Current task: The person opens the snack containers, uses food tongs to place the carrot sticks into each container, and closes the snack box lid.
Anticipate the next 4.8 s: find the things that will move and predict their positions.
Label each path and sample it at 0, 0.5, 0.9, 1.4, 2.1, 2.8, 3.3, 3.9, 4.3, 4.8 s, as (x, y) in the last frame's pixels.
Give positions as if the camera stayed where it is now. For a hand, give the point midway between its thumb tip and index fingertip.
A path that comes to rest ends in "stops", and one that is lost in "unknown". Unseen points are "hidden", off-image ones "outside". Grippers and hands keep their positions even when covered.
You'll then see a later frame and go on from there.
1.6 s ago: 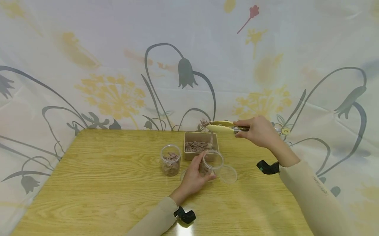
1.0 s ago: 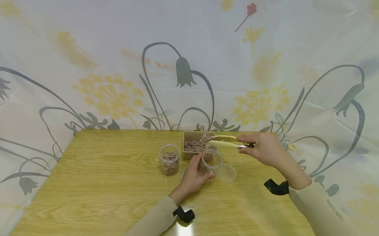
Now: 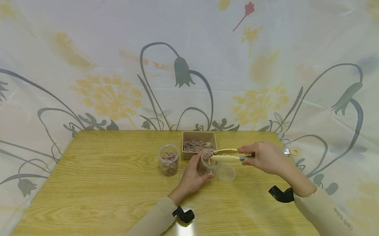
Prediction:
yellow-tipped food tongs: (240, 155) (235, 151) (228, 151) (233, 149) (235, 137) (217, 139) (207, 139) (207, 141) (209, 140) (214, 137)
right hand: (240, 157) (235, 153) (231, 152) (233, 151) (234, 138) (215, 140) (207, 140) (209, 140) (210, 139) (214, 138)

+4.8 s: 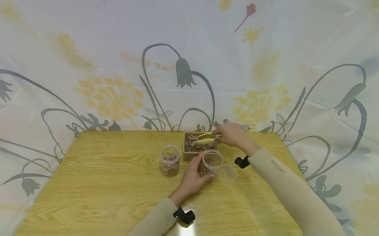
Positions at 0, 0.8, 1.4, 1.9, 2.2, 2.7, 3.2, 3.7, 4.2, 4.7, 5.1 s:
yellow-tipped food tongs: (216, 138) (225, 135) (239, 143) (242, 153) (242, 153) (242, 153) (242, 150) (238, 142) (228, 140) (224, 141) (220, 141)
bunch of purplish snack sticks: (193, 140) (199, 135) (209, 141) (213, 151) (213, 153) hidden hidden hidden hidden hidden hidden
right hand: (215, 138) (224, 136) (237, 145) (242, 154) (242, 154) (243, 155) (243, 151) (237, 143) (228, 141) (223, 141) (220, 141)

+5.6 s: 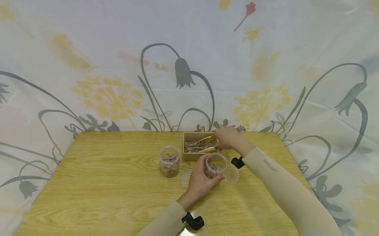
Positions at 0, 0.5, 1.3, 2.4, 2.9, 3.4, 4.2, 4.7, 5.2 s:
yellow-tipped food tongs: (216, 142) (217, 142) (222, 136) (239, 152) (241, 156) (241, 154) (230, 140) (215, 138) (207, 139)
bunch of purplish snack sticks: hidden (197, 147) (196, 140) (207, 152) (209, 156) hidden hidden hidden hidden
right hand: (216, 144) (218, 142) (221, 138) (239, 153) (241, 158) (242, 154) (230, 140) (213, 139) (208, 141)

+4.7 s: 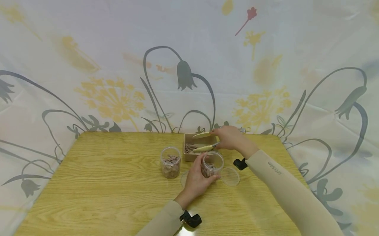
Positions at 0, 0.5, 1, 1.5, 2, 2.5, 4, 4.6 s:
yellow-tipped food tongs: (216, 140) (208, 141) (209, 143) (208, 142) (205, 144) (209, 145) (226, 136) (233, 151)
bunch of purplish snack sticks: hidden hidden hidden hidden hidden (190, 149) (200, 135) (204, 147)
right hand: (214, 141) (209, 143) (209, 145) (208, 144) (205, 144) (210, 146) (226, 138) (233, 153)

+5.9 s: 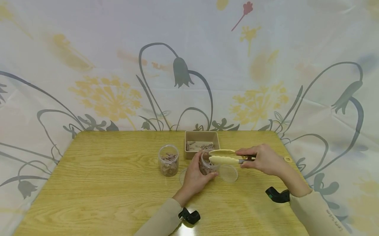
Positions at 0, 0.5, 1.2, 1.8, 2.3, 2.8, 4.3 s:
yellow-tipped food tongs: (239, 157) (239, 151) (230, 134) (220, 138) (217, 140) (221, 138) (222, 136)
right hand: (239, 159) (239, 152) (230, 137) (220, 141) (219, 144) (221, 140) (223, 137)

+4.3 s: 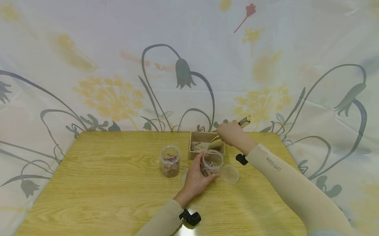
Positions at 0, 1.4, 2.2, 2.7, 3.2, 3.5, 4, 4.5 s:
yellow-tipped food tongs: (223, 137) (225, 139) (230, 131) (235, 144) (238, 157) (238, 158) (235, 143) (219, 140)
bunch of purplish snack sticks: hidden hidden (205, 134) (205, 146) (208, 156) (208, 159) hidden hidden
right hand: (224, 138) (226, 140) (231, 133) (236, 145) (237, 158) (238, 159) (235, 144) (219, 141)

